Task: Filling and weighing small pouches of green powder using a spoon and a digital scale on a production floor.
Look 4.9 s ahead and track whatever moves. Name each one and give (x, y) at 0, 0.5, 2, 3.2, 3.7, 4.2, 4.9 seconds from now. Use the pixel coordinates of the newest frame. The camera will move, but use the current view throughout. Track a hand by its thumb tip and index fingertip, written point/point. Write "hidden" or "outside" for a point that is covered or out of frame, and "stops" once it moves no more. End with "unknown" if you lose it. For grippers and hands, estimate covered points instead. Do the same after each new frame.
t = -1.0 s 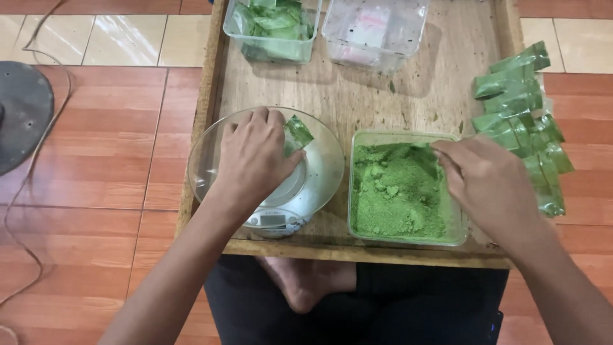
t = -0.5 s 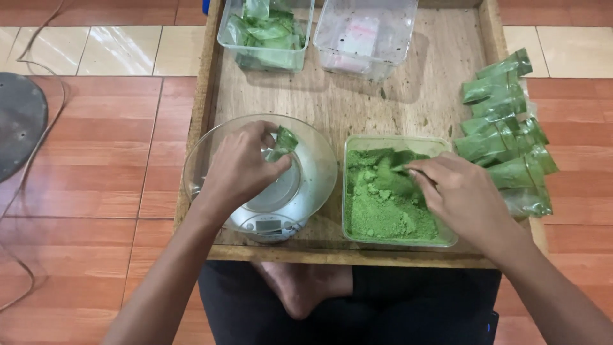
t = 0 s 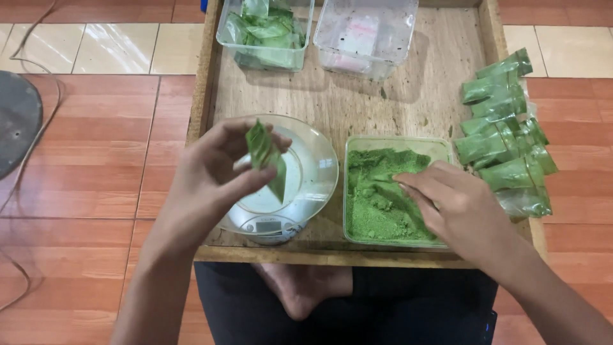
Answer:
small green pouch: (266, 159) (270, 221) (323, 254) (358, 202) (393, 193) (411, 179) (385, 171)
green plastic spoon: (393, 180) (382, 189) (407, 206) (412, 191) (456, 168) (455, 172) (418, 192)
left hand: (278, 172)/(274, 134) (292, 245)/(277, 199) (342, 275)/(328, 230) (365, 219)/(364, 186) (416, 214)/(400, 171) (428, 196)/(413, 157) (413, 185)/(384, 147)
right hand: (401, 193)/(394, 183) (395, 191)/(386, 184) (425, 221)/(417, 205) (410, 194)/(409, 188) (467, 164)/(464, 159) (461, 166)/(458, 168) (403, 199)/(401, 188)

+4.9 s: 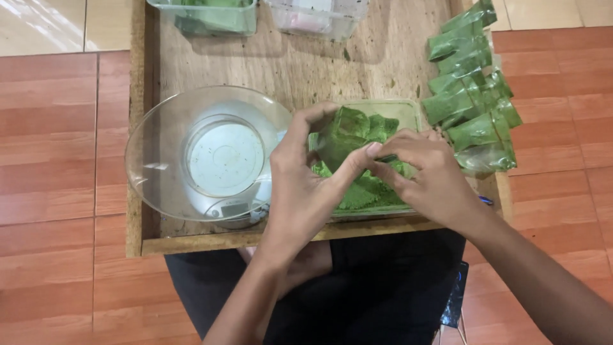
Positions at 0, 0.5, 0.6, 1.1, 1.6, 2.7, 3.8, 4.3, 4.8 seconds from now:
small green pouch: (345, 137) (347, 142) (345, 141) (321, 147) (348, 150) (321, 134) (316, 142) stops
green plastic spoon: (385, 158) (384, 150) (391, 141) (409, 148) (450, 127) (397, 164) (393, 161) (384, 161) (384, 160)
left hand: (374, 150)/(342, 111) (372, 156)/(348, 114) (371, 157)/(348, 118) (299, 143)/(344, 121) (379, 166)/(360, 124) (341, 144)/(321, 109) (343, 154)/(323, 116) (339, 156)/(320, 118) (337, 160)/(317, 121)
right hand: (370, 166)/(367, 156) (383, 157)/(383, 149) (390, 149)/(391, 144) (410, 142)/(407, 145) (464, 118)/(465, 120) (400, 168)/(400, 160) (394, 173)/(393, 160) (395, 166)/(392, 154) (393, 169)/(392, 159)

